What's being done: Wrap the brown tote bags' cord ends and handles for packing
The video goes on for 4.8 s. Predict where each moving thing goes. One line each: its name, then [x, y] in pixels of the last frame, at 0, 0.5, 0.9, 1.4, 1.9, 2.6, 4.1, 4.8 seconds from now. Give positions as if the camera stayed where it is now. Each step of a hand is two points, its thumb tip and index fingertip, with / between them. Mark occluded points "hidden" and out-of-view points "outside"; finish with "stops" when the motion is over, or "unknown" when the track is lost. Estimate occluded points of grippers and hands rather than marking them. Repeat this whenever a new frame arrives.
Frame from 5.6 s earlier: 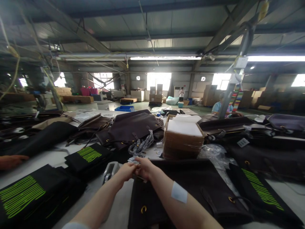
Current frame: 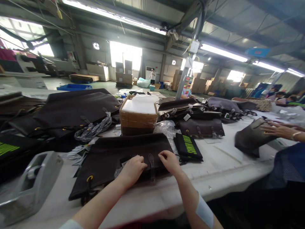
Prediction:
black, green and white hang tag set: [127, 162] [130, 159] [129, 158] [135, 159] [145, 162] [141, 167] [143, 157] [143, 158]
left hand: [145, 167]/[144, 171] [142, 169]/[142, 173] [145, 166]/[144, 170] [148, 167]/[148, 172] [148, 160]/[151, 156] [138, 166]/[138, 159] [141, 149]/[142, 149] [145, 153]/[144, 153]
right hand: [160, 155]/[159, 157] [159, 159]/[157, 160] [159, 160]/[157, 161] [157, 166]/[154, 164] [158, 163]/[156, 164] [164, 164]/[162, 165] [156, 159]/[154, 160] [154, 160]/[152, 161]

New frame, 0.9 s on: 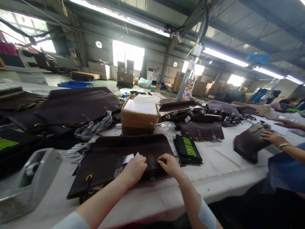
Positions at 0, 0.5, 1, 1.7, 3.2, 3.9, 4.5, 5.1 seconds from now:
black, green and white hang tag set: [130, 158] [136, 159] [145, 163] [141, 167] [144, 157] [143, 158] [151, 166] [150, 170]
left hand: [145, 167]/[144, 171] [148, 168]/[148, 173] [148, 160]/[151, 157] [138, 166]/[138, 159] [142, 149]/[143, 149] [145, 153]/[143, 154] [151, 154]/[152, 156] [150, 165]/[150, 167]
right hand: [159, 161]/[157, 161] [157, 167]/[154, 164] [158, 164]/[156, 165] [164, 165]/[162, 166] [156, 160]/[154, 160] [154, 161]/[152, 162] [156, 162]/[152, 159] [154, 163]/[152, 164]

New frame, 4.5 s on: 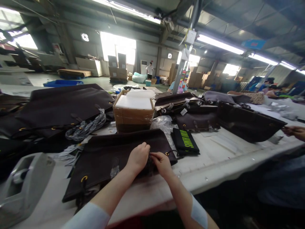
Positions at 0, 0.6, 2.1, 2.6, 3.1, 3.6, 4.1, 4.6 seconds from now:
black, green and white hang tag set: [148, 162] [149, 167] hidden [137, 184] [144, 174] [144, 170] stops
left hand: [147, 150]/[148, 152] [147, 161]/[147, 163] [150, 165]/[149, 162] [151, 167]/[149, 166] [148, 161]/[147, 165] stops

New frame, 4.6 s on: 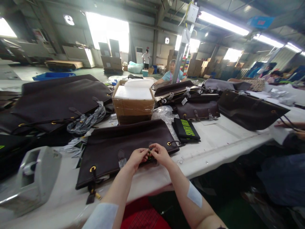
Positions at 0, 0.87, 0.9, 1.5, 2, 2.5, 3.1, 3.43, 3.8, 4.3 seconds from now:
brown leather tote bag with gold eyelets: [128, 148] [128, 148] [128, 148] [128, 148] [128, 148] [128, 148] [125, 155] [125, 155] [121, 152] [119, 147]
black, green and white hang tag set: [149, 155] [144, 160] [144, 159] [146, 157] [146, 156] [146, 156] stops
left hand: [151, 149]/[150, 152] [151, 148]/[149, 153] [151, 148]/[149, 153] [149, 148]/[148, 152] [150, 147]/[149, 152] [150, 147]/[149, 152] [121, 173]/[125, 150] [126, 170]/[128, 154] [121, 164]/[122, 149] [114, 166]/[116, 149]
right hand: [152, 152]/[149, 148] [150, 152]/[149, 148] [150, 152]/[149, 147] [151, 151]/[149, 147] [151, 150]/[150, 147] [151, 150]/[150, 148] [179, 151]/[178, 145] [182, 154]/[182, 148] [180, 153]/[178, 142] [175, 151]/[173, 150]

